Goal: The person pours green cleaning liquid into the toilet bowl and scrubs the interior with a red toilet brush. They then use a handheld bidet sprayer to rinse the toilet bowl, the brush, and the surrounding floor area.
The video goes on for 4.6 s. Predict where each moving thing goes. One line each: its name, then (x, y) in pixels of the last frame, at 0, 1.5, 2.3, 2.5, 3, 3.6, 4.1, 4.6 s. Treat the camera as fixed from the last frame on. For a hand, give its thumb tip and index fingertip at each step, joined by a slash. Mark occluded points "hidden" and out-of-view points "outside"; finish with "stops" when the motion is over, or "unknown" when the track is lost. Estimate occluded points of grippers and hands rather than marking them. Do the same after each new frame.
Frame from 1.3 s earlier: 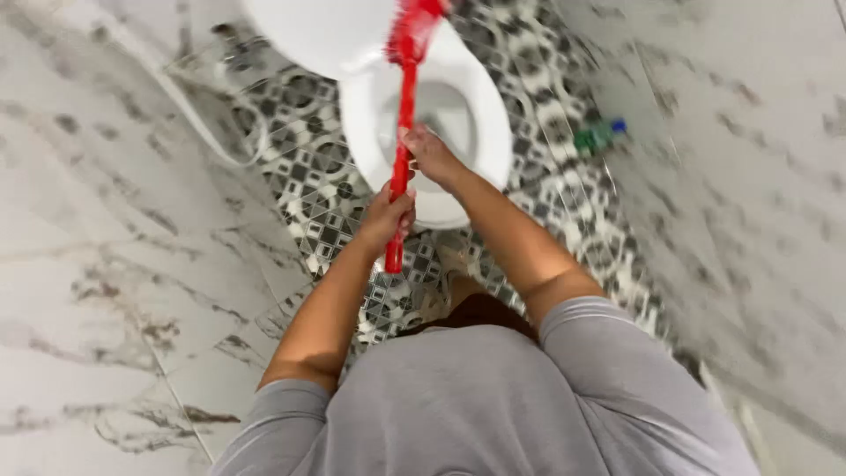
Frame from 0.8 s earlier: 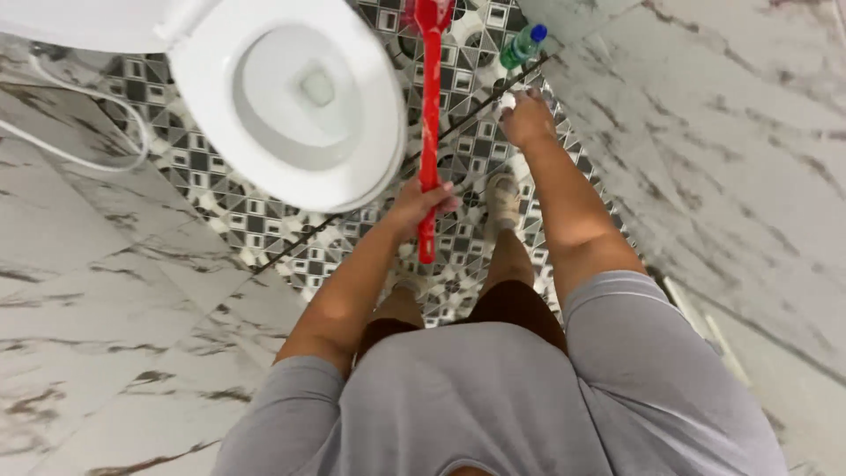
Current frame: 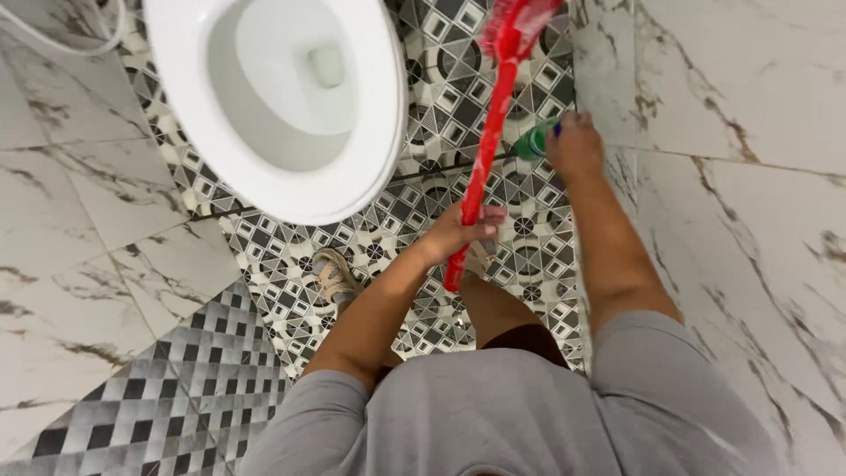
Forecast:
red toilet brush: (493, 130) (151, 323) (325, 210) (330, 197) (327, 188) (343, 189) (353, 193) (356, 194)
plastic bottle of green cleaning liquid: (539, 140) (203, 332) (555, 69) (562, 53) (569, 52) (576, 64) (580, 73) (589, 77)
left hand: (491, 230)/(495, 205) (155, 341)/(229, 303) (360, 262)/(358, 232) (363, 260)/(360, 232) (363, 250)/(357, 223) (376, 252)/(371, 227) (384, 261)/(379, 236) (387, 262)/(382, 242)

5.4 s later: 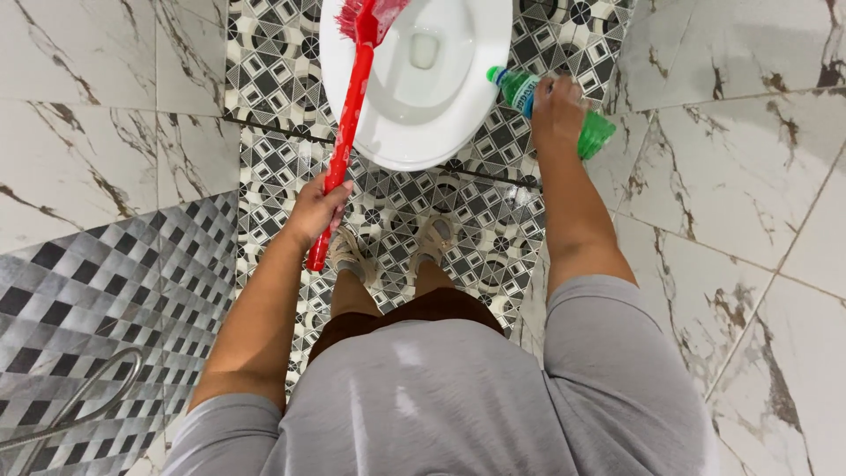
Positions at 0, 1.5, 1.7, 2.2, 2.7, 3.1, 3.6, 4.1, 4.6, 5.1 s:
red toilet brush: (349, 119) (302, 91) (296, 88) (263, 89) (271, 90) (368, 67) (480, 89) (467, 92) (463, 93) (499, 55)
plastic bottle of green cleaning liquid: (549, 108) outside hidden hidden hidden (491, 108) (550, 84) (623, 182) stops
left hand: (350, 184)/(348, 183) (316, 164)/(331, 156) (299, 151)/(328, 137) (276, 157)/(305, 162) (283, 145)/(308, 149) (372, 122)/(387, 115) (468, 126)/(475, 136) (471, 109)/(477, 124) (447, 110)/(454, 129) (438, 129)/(455, 143)
right hand: (545, 111)/(553, 78) (399, 169)/(452, 128) (328, 178)/(365, 136) (369, 128)/(372, 95) (408, 99)/(434, 113) (536, 132)/(552, 136) (551, 132)/(567, 126) (530, 123)/(553, 120) (463, 128)/(467, 123) (502, 146)/(522, 127)

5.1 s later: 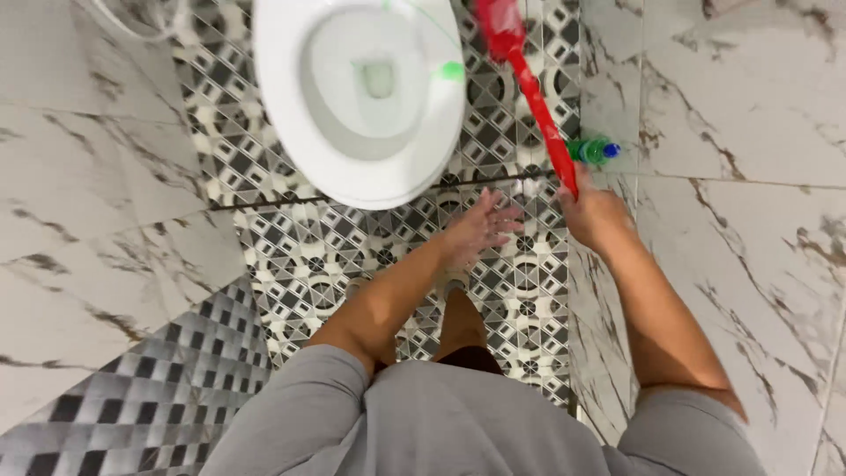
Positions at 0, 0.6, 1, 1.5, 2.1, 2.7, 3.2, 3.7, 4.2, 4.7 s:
red toilet brush: (533, 95) outside outside outside outside outside outside outside outside outside
left hand: (485, 188)/(501, 192) (249, 272)/(308, 236) (190, 262)/(255, 221) (257, 208)/(321, 164) (194, 177)/(278, 105) (220, 167)/(299, 95) (238, 161)/(299, 105) (260, 153)/(313, 102) (348, 81)/(394, 44) (370, 91)/(414, 64)
right hand: (559, 188)/(575, 162) (567, 44)/outside (547, 32)/outside outside outside outside outside outside outside outside

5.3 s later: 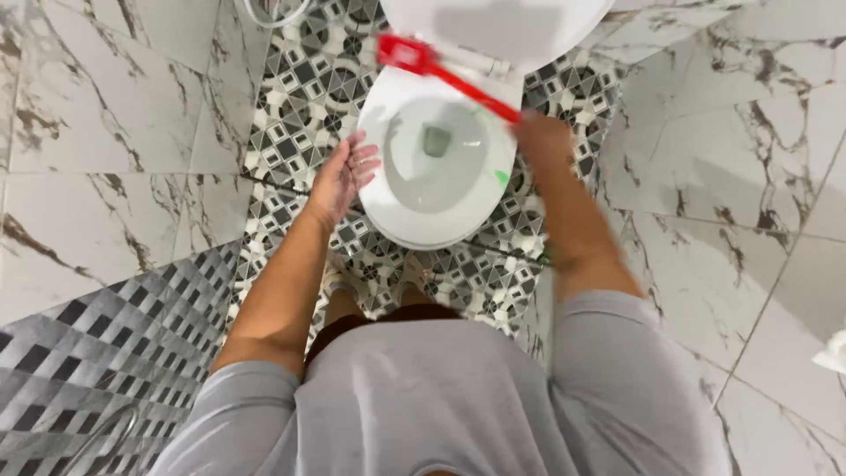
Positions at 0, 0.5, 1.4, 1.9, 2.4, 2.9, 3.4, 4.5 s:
red toilet brush: (459, 85) (480, 81) (507, 108) (490, 230) (460, 253) (477, 220) (397, 171) (402, 140)
left hand: (343, 136)/(365, 131) (340, 136)/(364, 129) (278, 152)/(306, 133) (282, 217)/(318, 197) (283, 238)/(317, 223) (272, 239)/(305, 225) (261, 233)/(295, 218) (197, 238)/(229, 218)
right hand: (523, 126)/(540, 122) (544, 131)/(565, 126) (546, 151)/(566, 147) (520, 280)/(538, 274) (485, 303)/(500, 303) (491, 279)/(502, 286) (431, 239)/(439, 238) (424, 197)/(440, 202)

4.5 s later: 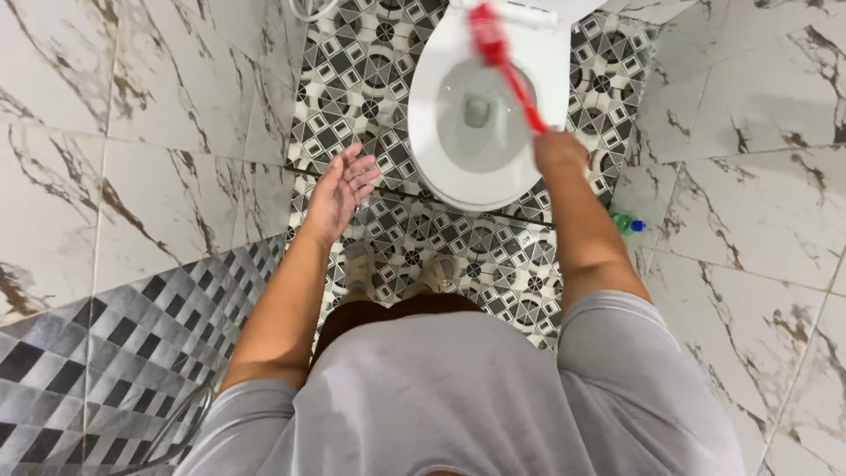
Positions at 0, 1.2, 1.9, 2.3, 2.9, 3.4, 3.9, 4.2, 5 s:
red toilet brush: (512, 79) (516, 96) (497, 229) (536, 194) (544, 174) (532, 211) (538, 133) (528, 175) (489, 157)
left hand: (336, 158)/(357, 146) (326, 113)/(355, 103) (346, 121)/(374, 108) (360, 133)/(387, 117) (507, 244)/(515, 192) (518, 243)/(523, 232) (525, 197)/(510, 189) (530, 206)/(505, 197) (508, 186)/(483, 186)
right hand: (533, 136)/(546, 145) (527, 154)/(531, 158) (533, 271)/(548, 275) (555, 239)/(569, 245) (548, 223)/(564, 194) (510, 225)/(523, 208) (513, 147)/(512, 155) (497, 178)/(503, 188) (463, 176)/(474, 172)

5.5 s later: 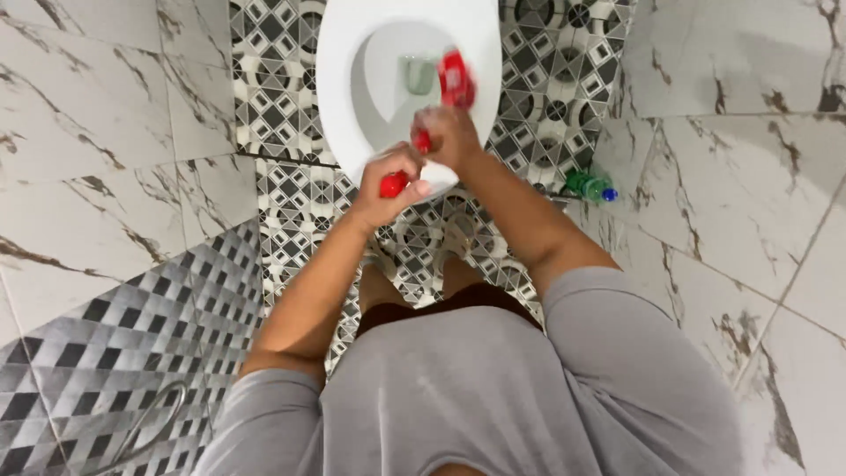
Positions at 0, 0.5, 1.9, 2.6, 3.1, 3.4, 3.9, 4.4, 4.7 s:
red toilet brush: (428, 126) (394, 143) (481, 63) (519, 87) (477, 102) (451, 87) (423, 94) (479, 118) (492, 89)
left hand: (418, 184)/(402, 182) (400, 160)/(387, 163) (351, 211)/(350, 177) (357, 198)/(367, 157) (343, 212)/(351, 173) (328, 218)/(334, 180) (272, 250)/(275, 213) (278, 198)/(279, 161) (274, 204)/(274, 168)
right hand: (405, 152)/(414, 140) (373, 149)/(370, 142) (475, 63)/(479, 61) (469, 150)/(474, 151) (477, 142)/(485, 145) (456, 129)/(452, 126) (430, 119)/(432, 118) (507, 137)/(505, 126) (505, 138)/(511, 116)

